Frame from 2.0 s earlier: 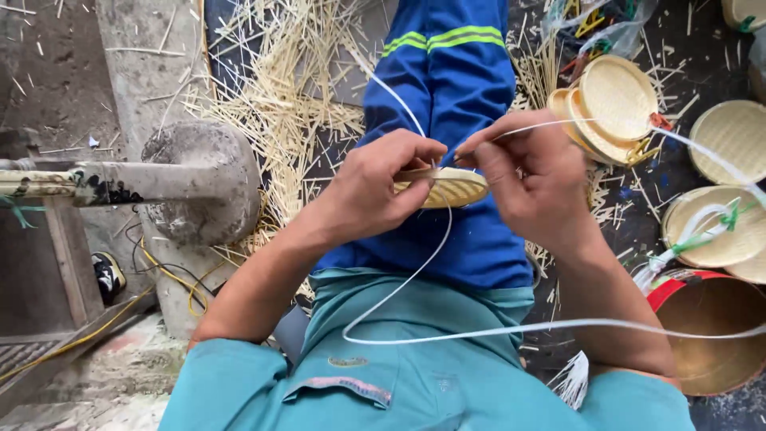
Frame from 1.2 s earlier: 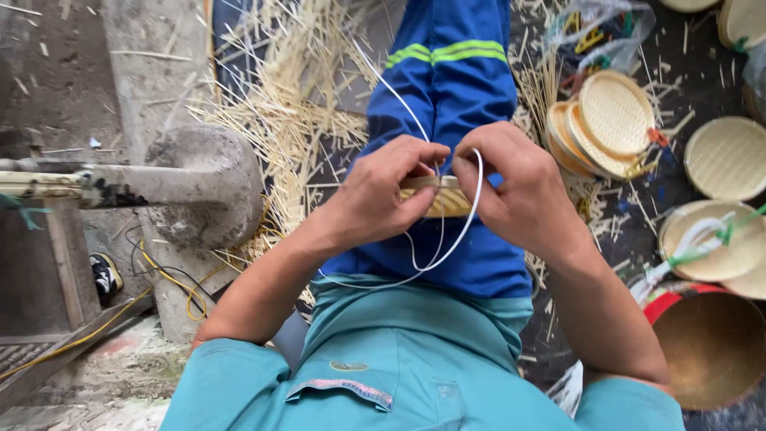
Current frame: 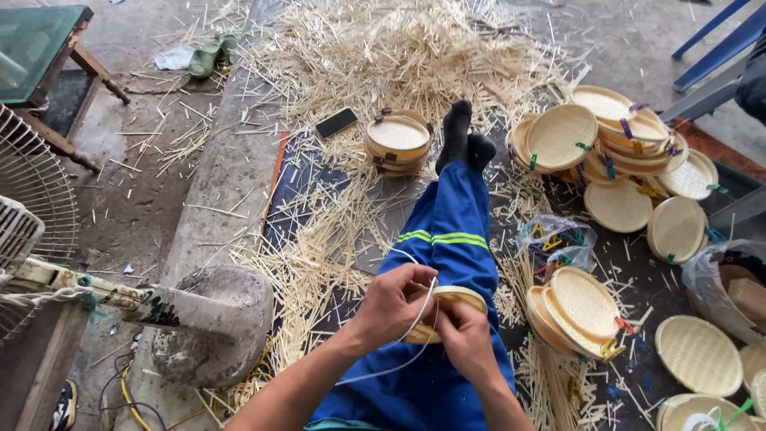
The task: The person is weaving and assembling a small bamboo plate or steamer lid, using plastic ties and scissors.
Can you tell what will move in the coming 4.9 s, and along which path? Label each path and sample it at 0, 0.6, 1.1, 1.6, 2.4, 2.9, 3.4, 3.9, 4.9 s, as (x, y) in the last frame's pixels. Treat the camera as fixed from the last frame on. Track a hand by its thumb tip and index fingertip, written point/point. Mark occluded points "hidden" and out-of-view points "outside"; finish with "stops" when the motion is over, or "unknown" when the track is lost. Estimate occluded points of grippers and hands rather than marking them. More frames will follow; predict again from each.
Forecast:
small woven bamboo plate: (445, 311) (416, 283) (430, 296) (420, 311) (441, 367) (456, 368) (436, 366) (440, 359) (438, 360)
white plastic tie strip: (419, 314) (462, 316) (435, 299) (435, 285) (427, 308) (441, 338) (425, 319) (427, 320) (426, 314)
left hand: (436, 296)/(436, 276) (394, 254)/(393, 241) (414, 265)/(413, 250) (418, 274)/(418, 261) (446, 334)/(447, 317) (445, 334)/(447, 323) (418, 318)/(419, 308) (425, 319)/(428, 311) (424, 312)/(425, 305)
right hand: (433, 313)/(427, 314) (559, 420)/(559, 416) (443, 325)/(454, 309) (426, 296)/(432, 294) (466, 320)/(463, 310) (470, 339)/(456, 329) (567, 418)/(571, 415) outside unknown

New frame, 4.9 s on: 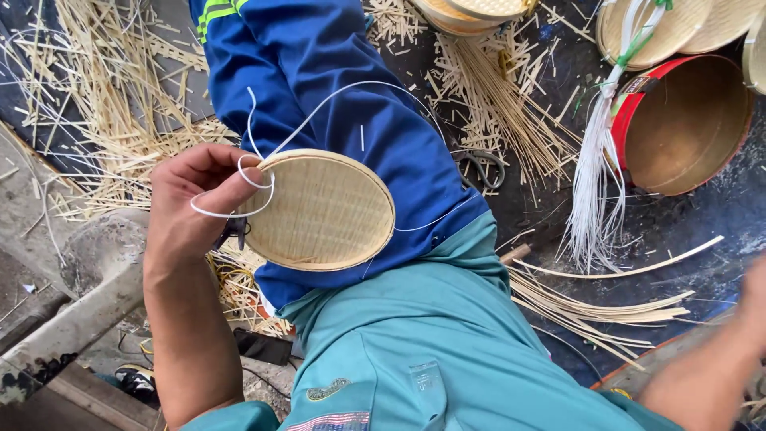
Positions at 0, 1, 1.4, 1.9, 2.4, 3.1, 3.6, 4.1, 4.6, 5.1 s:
small woven bamboo plate: (317, 210) (318, 201) (317, 199) (319, 202) (307, 197) (324, 195) (320, 196) (316, 205) (323, 197) (324, 194)
white plastic tie strip: (261, 174) (261, 173) (259, 171) (268, 172) (254, 170) (302, 148) (295, 144) (300, 142) (305, 134) (305, 133)
long thin bamboo strip: hidden hidden hidden outside outside outside (394, 54) (368, 51) (350, 52) (440, 64)
left hand: (254, 177)/(252, 162) (256, 173)/(256, 162) (253, 174)/(253, 162) (259, 172)/(261, 162) (244, 169)/(247, 160) (289, 144)/(291, 138) (281, 143)/(285, 140) (266, 118)/(303, 147) (292, 140)/(303, 135) (289, 145)/(294, 133)

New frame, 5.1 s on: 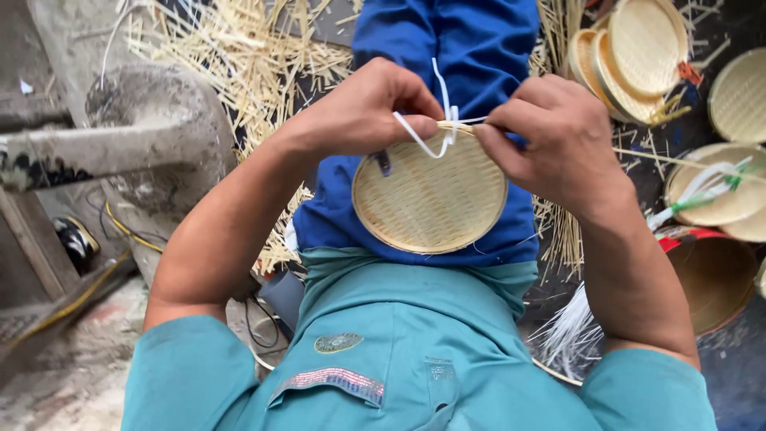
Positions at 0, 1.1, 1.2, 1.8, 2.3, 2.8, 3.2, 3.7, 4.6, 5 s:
small woven bamboo plate: (429, 189) (440, 194) (427, 187) (444, 186) (443, 183) (427, 189) (423, 191) (425, 189) (432, 193) (428, 195)
white plastic tie strip: (449, 129) (433, 128) (421, 125) (428, 152) (416, 137) (439, 137) (445, 145) (447, 150) (452, 175) (446, 175)
long thin bamboo strip: (616, 151) (617, 167) (625, 136) (564, 108) (604, 112) (603, 167) (604, 174) (599, 172) (623, 221) (623, 219)
left hand: (431, 130)/(437, 122) (432, 125)/(421, 120) (420, 122)/(412, 119) (422, 146)/(416, 144) (420, 131)/(415, 127) (436, 141)/(437, 134) (434, 141)/(435, 132) (429, 140)/(432, 132) (441, 146)/(440, 136) (440, 144)/(441, 120)
right hand: (482, 128)/(498, 125) (464, 130)/(468, 124) (462, 148)/(464, 134) (443, 147)/(426, 148) (447, 149)/(432, 146) (440, 170)/(451, 152) (442, 180)/(445, 159) (450, 188)/(455, 174) (456, 148)/(457, 130) (457, 148)/(450, 135)

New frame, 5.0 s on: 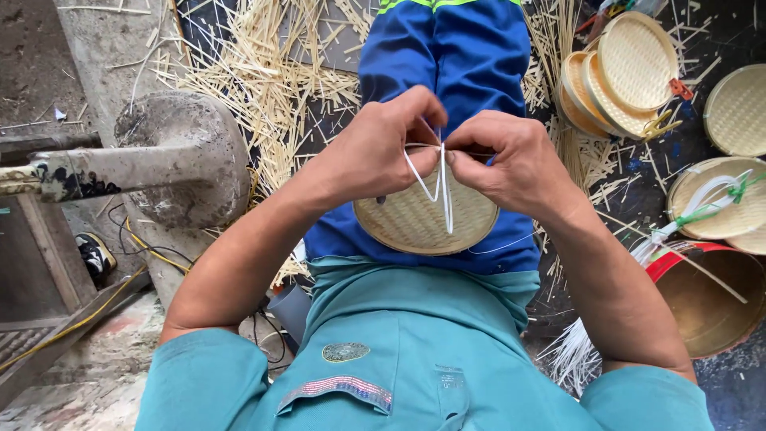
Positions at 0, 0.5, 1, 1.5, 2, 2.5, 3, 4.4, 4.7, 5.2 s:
small woven bamboo plate: (426, 201) (422, 204) (422, 204) (424, 205) (421, 203) (432, 199) (430, 203) (417, 209) (441, 214) (484, 185)
white plastic tie strip: (443, 182) (440, 182) (441, 179) (442, 178) (439, 167) (441, 119) (446, 120) (412, 243) (500, 249) (465, 296)
long thin bamboo strip: (610, 219) (606, 216) (607, 218) (613, 220) (591, 178) (623, 210) (601, 208) (576, 187) (661, 232) (560, 385)
left hand: (437, 152)/(437, 130) (428, 139)/(425, 141) (429, 140)/(435, 124) (432, 144)/(432, 138) (428, 140)/(424, 139) (433, 147)/(430, 140) (434, 147)/(427, 145) (426, 151)/(427, 145) (444, 175)/(447, 165) (455, 173)/(462, 160)
right hand: (453, 156)/(446, 145) (449, 157)/(444, 149) (452, 155)/(444, 146) (453, 152)/(446, 144) (447, 154)/(444, 133) (438, 128)/(452, 122) (446, 132)/(457, 131) (441, 173)/(433, 161) (461, 154)/(461, 148) (475, 152)/(470, 151)

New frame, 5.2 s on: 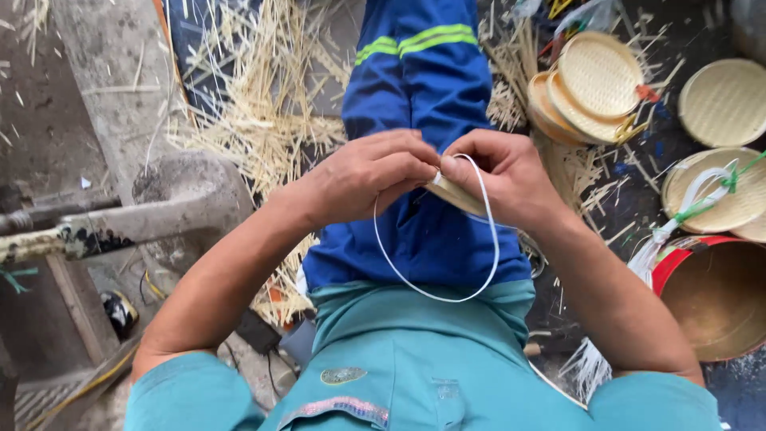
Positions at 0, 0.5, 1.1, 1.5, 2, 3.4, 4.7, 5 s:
small woven bamboo plate: (455, 194) (397, 166) (401, 166) (406, 160) (409, 173) (386, 163) (382, 155) (391, 167)
white plastic tie strip: (449, 299) (416, 330) (352, 303) (354, 307) (469, 184) hidden (442, 146) (434, 244)
long thin bamboo strip: (545, 377) hidden hidden hidden (460, 275) (457, 265) hidden (443, 264)
left hand: (424, 186)/(428, 173) (402, 218)/(394, 207) (396, 209)/(386, 194) (401, 215)/(394, 210) (398, 217)/(387, 221) (389, 204)/(381, 206) (392, 209)/(384, 211) (385, 209)/(375, 212)
right hand: (446, 165)/(443, 165) (417, 200)/(421, 199) (416, 199)/(419, 197) (418, 199)/(421, 196) (518, 155)/(502, 160) unknown

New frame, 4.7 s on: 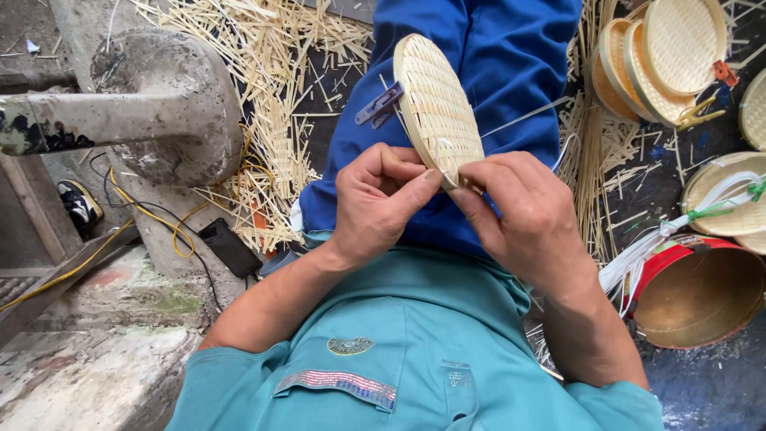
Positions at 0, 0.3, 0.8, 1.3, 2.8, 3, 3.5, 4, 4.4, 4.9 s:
small woven bamboo plate: (438, 110) (444, 127) (448, 117) (451, 117) (470, 212) (473, 199) (466, 216) (464, 218) (471, 220) (472, 218)
white plastic tie strip: (524, 117) (478, 233) (531, 113) (535, 124) (526, 94) (529, 81) (534, 100) (555, 99) (533, 103) (541, 99)
long thin bamboo strip: hidden (482, 256) hidden hidden (588, 111) (549, 73) (556, 108) (592, 119) (609, 140) (616, 221)
left hand: (432, 179)/(421, 179) (425, 178)/(412, 179) (427, 178)/(415, 178) (430, 182)/(426, 168) (453, 147)/(474, 139) (443, 140)/(464, 125) (442, 196)/(467, 162) (449, 168)/(477, 152) (450, 157)/(470, 144) (462, 156)/(466, 151)
right hand: (456, 193)/(467, 173) (512, 273)/(513, 261) (461, 197)/(463, 184) (473, 200)/(477, 192) (537, 148)/(550, 135) (499, 188)/(485, 171) (490, 171)/(468, 173) (490, 170)/(470, 170) (551, 145)/(564, 139) (511, 166)/(503, 159)

